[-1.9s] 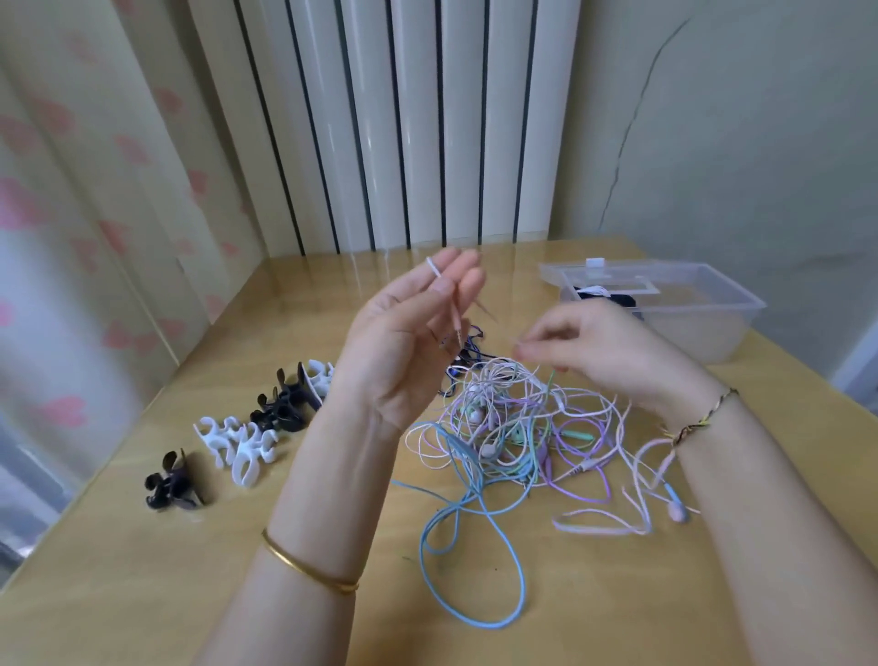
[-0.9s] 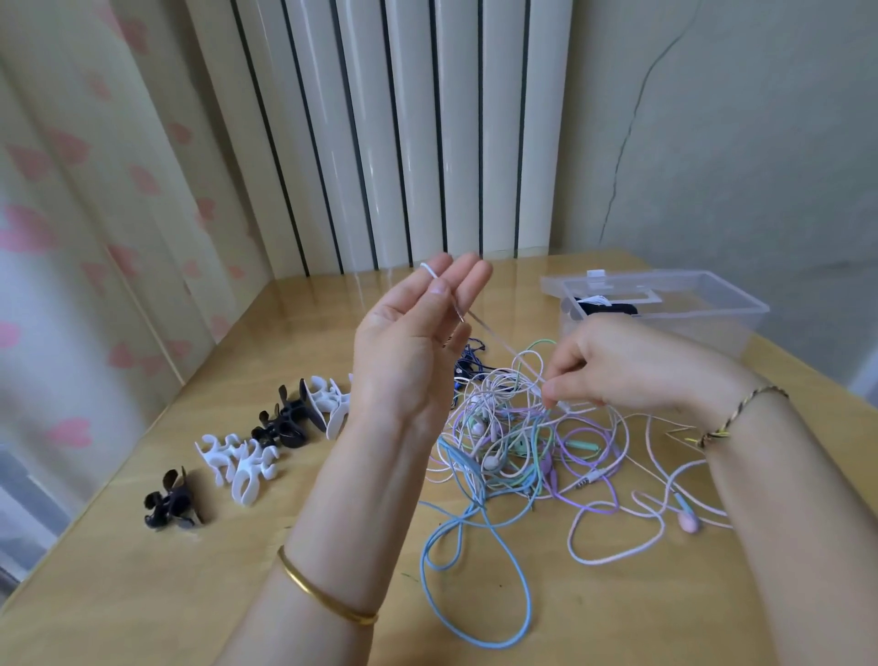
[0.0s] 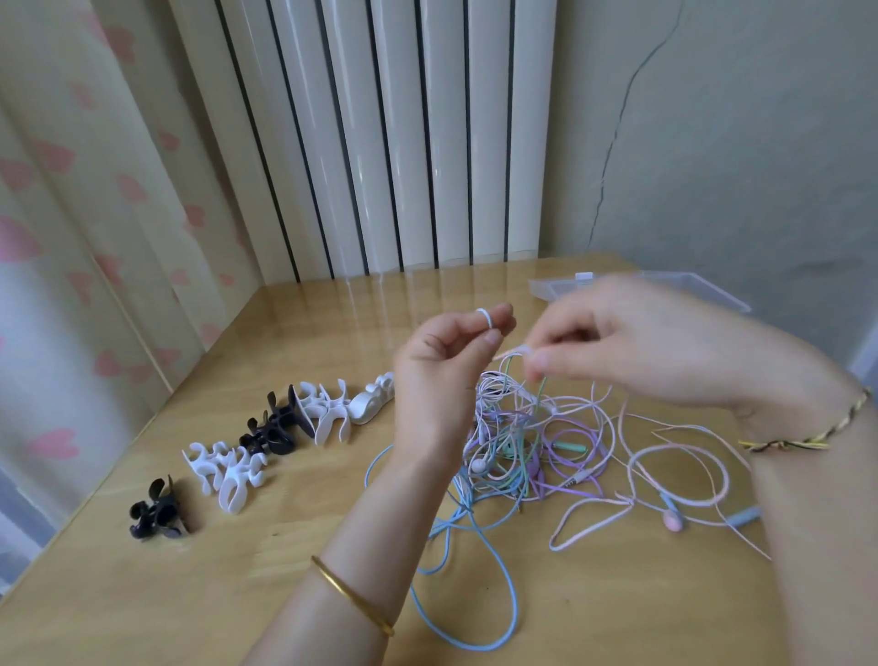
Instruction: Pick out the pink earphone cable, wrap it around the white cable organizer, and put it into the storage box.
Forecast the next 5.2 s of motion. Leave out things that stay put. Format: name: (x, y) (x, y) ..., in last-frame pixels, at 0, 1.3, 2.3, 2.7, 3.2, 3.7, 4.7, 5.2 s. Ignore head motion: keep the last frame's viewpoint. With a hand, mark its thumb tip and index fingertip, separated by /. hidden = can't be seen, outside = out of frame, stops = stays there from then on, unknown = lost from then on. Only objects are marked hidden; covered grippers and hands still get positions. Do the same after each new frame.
pink earphone cable: (610, 433) (585, 388) (579, 399) (425, 351) (494, 318) (442, 309) (481, 325) (481, 317)
left hand: (496, 338)/(500, 322) (474, 300)/(512, 315) (474, 305)/(502, 324) (413, 296)/(413, 273) (480, 323)/(510, 342) (448, 312)/(458, 294) (477, 328)/(498, 322) (487, 301)/(504, 289)
right hand: (519, 366)/(525, 386) (512, 281)/(507, 298) (501, 300)/(491, 318) (431, 378)/(434, 420) (498, 289)/(503, 316) (458, 360)/(464, 394) (498, 330)/(498, 354) (496, 304)/(513, 341)

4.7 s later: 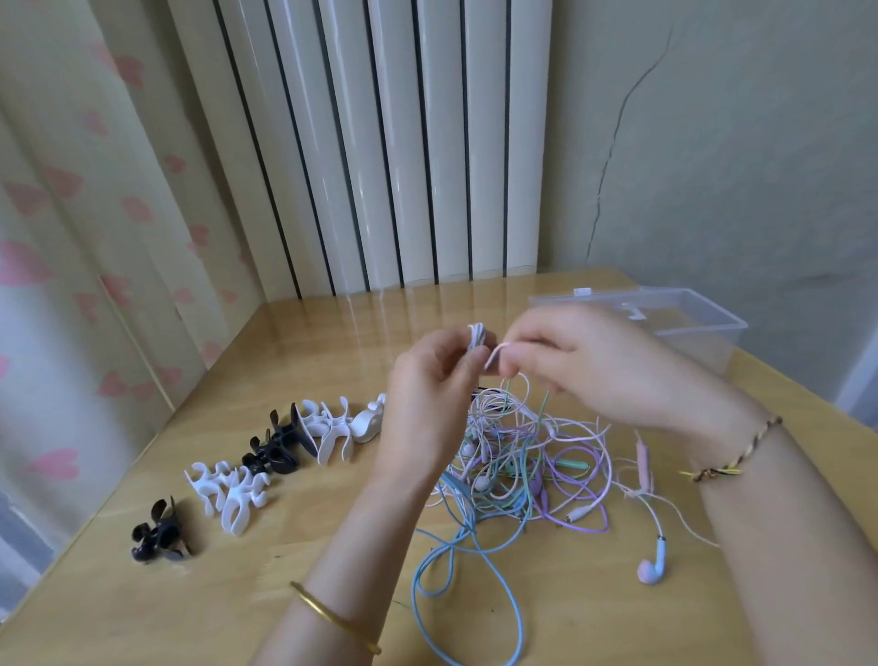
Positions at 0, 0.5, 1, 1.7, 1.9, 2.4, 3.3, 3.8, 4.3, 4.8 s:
pink earphone cable: (483, 346) (482, 338) (490, 340) (454, 332) (444, 316) (488, 323) (479, 343) (443, 335) stops
left hand: (478, 348)/(499, 342) (489, 324)/(505, 311) (485, 338)/(505, 357) (440, 302)/(451, 297) (450, 317)/(463, 296) (483, 319)/(507, 335) (467, 316)/(483, 353) (418, 304)/(436, 327) (419, 307)/(429, 341) (412, 299)/(445, 337)
right hand: (499, 351)/(500, 375) (497, 325)/(514, 362) (498, 354)/(490, 363) (481, 373)/(480, 392) (478, 379)/(480, 404) (509, 311)/(508, 333) (497, 312)/(486, 313) (468, 331)/(466, 328) (457, 347)/(465, 338) (452, 347)/(462, 333)

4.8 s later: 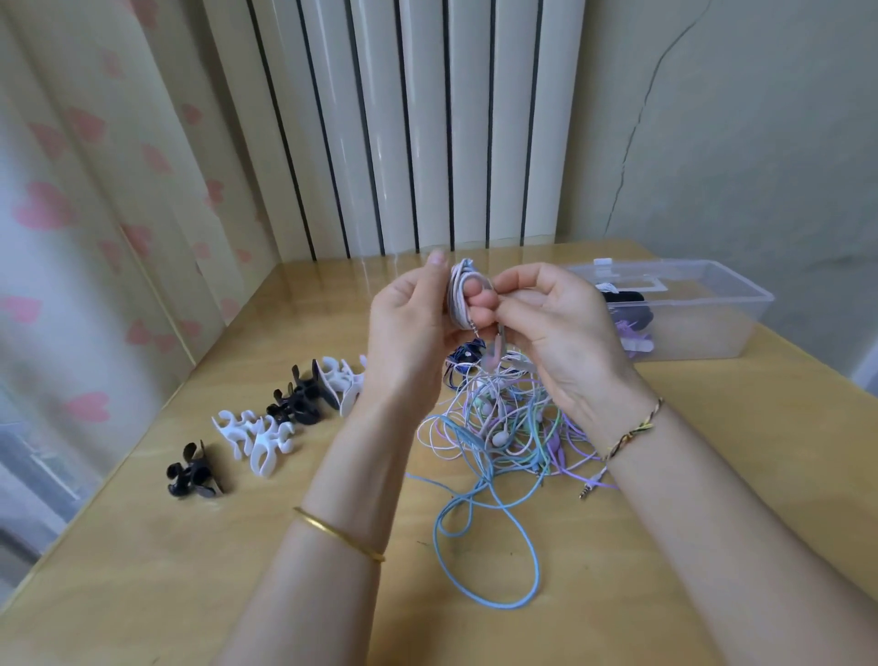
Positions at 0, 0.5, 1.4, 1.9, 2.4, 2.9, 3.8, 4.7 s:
pink earphone cable: (468, 295) (431, 292) (365, 334) (346, 290) (380, 258) (452, 240) (318, 347) (336, 378)
white cable organizer: (270, 445) (270, 445) (270, 445) (270, 445) (270, 445) (270, 445) (277, 446) (320, 482)
left hand: (444, 253)/(478, 291) (388, 258)/(415, 286) (346, 318)/(365, 347) (324, 284)/(349, 303) (304, 365)/(326, 345) (434, 309)/(444, 314) (248, 442)/(274, 419) (328, 433)/(315, 433)
right hand: (480, 304)/(492, 290) (441, 300)/(449, 295) (380, 337)/(356, 317) (366, 282)/(341, 266) (394, 260)/(376, 243) (454, 243)/(443, 227) (327, 345)/(311, 334) (352, 372)/(331, 365)

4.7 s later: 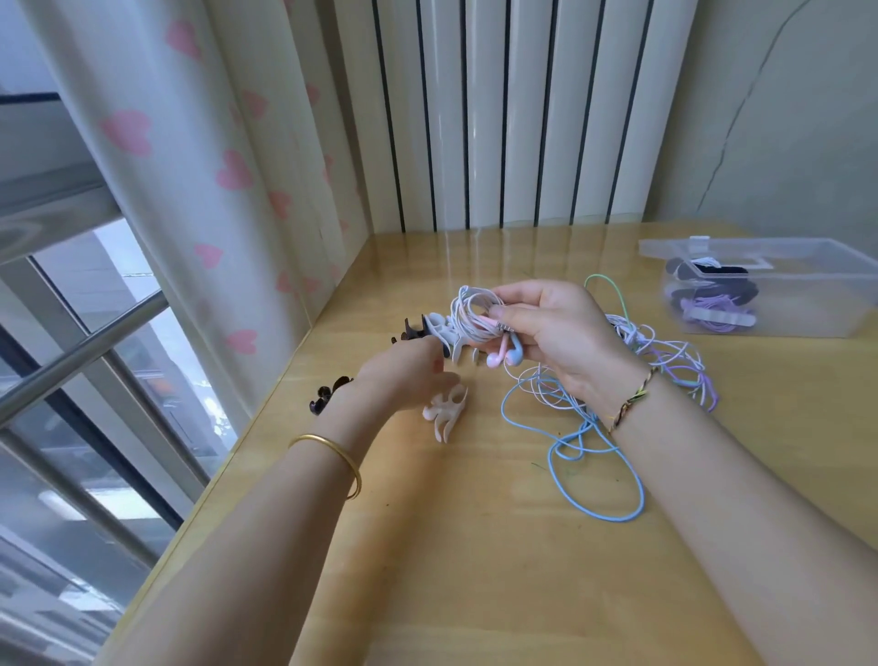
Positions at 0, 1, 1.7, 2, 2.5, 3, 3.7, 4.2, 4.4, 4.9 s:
pink earphone cable: (477, 317) (523, 309) (604, 268) (600, 273) (599, 274) (592, 275) (592, 273) (591, 272) (582, 266) (570, 254)
white cable organizer: (446, 409) (492, 338) (583, 264) (593, 265) (607, 266) (613, 272) (626, 257) (612, 254) (601, 254) (598, 243)
left hand: (449, 372)/(437, 372) (495, 362)/(480, 336) (567, 295)/(555, 277) (584, 301)/(573, 280) (592, 312)/(573, 284) (579, 279)/(586, 287) (579, 291)/(583, 247) (576, 237)/(599, 242) (549, 230)/(572, 241) (518, 221)/(550, 219)
right hand: (490, 314)/(476, 306) (528, 306)/(517, 298) (607, 264)/(597, 245) (607, 265)/(595, 246) (594, 269)/(577, 255) (594, 264)/(569, 253) (597, 261)/(603, 261) (591, 255)/(581, 249) (594, 269)/(592, 253) (588, 265)/(594, 260)

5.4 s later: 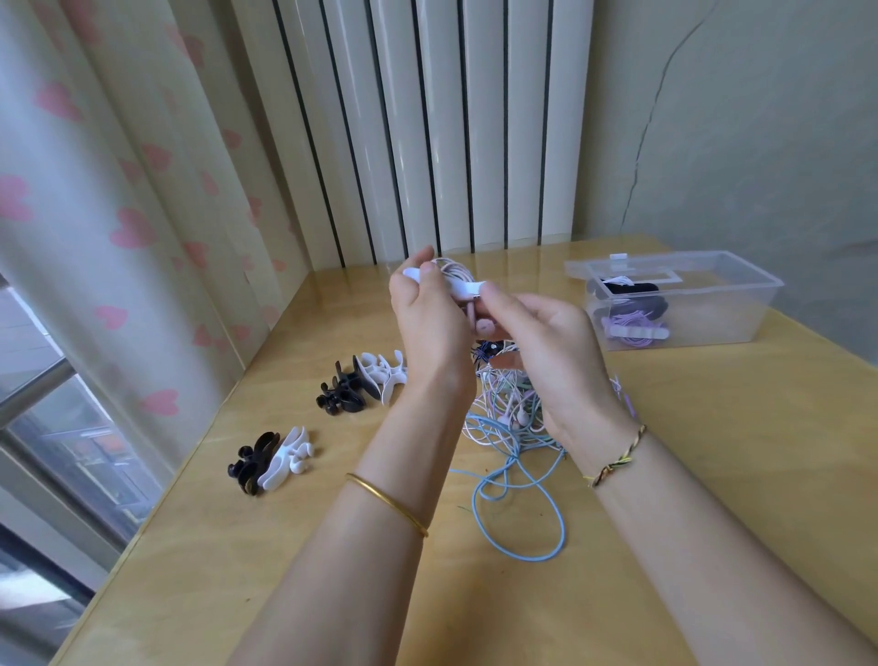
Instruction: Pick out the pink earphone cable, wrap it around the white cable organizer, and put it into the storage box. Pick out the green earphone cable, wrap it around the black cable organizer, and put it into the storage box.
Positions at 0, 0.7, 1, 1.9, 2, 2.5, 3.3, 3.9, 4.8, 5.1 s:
pink earphone cable: (456, 280) (620, 249) (668, 226) (640, 272) (641, 273) stops
white cable organizer: (450, 284) (607, 261) (660, 239) (633, 283) (638, 286) hidden hidden (656, 289) stops
green earphone cable: (528, 426) (528, 426) (528, 426) (528, 426) (528, 426) (528, 426) (541, 384) (493, 319) (536, 296) (540, 319)
tangle of white, blue and purple earphones: (513, 422) (513, 422) (513, 422) (513, 422) (513, 422) (513, 422) (527, 411) (538, 396) (571, 355) (572, 391)
left hand: (425, 267)/(436, 249) (594, 257)/(589, 216) (638, 237)/(634, 216) (614, 284)/(623, 291) (611, 281)/(625, 288) (549, 311)/(561, 309) (539, 336)/(558, 305) (457, 273)/(473, 275) (520, 320)/(516, 302) (520, 306)/(532, 293)
right hand: (485, 289)/(466, 314) (611, 278)/(597, 276) (669, 248)/(669, 248) (631, 291)/(643, 295) (637, 282)/(662, 280) (608, 315)/(604, 320) (601, 238)/(588, 252) (624, 312)/(637, 349) (681, 163)/(685, 159) (660, 260)/(654, 256)

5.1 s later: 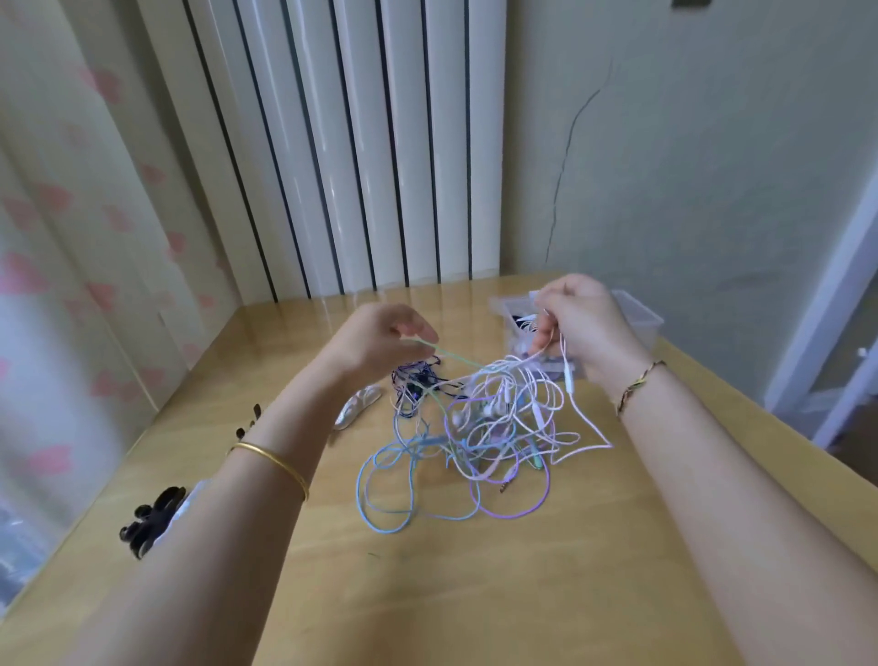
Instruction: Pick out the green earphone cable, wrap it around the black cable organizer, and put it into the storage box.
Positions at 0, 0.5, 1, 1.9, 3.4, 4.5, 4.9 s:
green earphone cable: (453, 360) (468, 325) (513, 320) (596, 469) (584, 522) (579, 393) (561, 452)
tangle of white, blue and purple earphones: (487, 426) (477, 415) (478, 417) (450, 424) (441, 433) (442, 443) (465, 461)
left hand: (427, 350)/(436, 338) (459, 270)/(448, 298) (478, 365)/(458, 350) (435, 352)/(435, 354) (399, 366)/(398, 376) (400, 367)/(383, 346) (481, 395)/(505, 405)
right hand: (549, 307)/(541, 305) (468, 287)/(467, 303) (510, 217)/(510, 243) (594, 402)/(550, 402) (558, 441)/(596, 431) (562, 300)/(574, 304) (531, 407)/(528, 406)

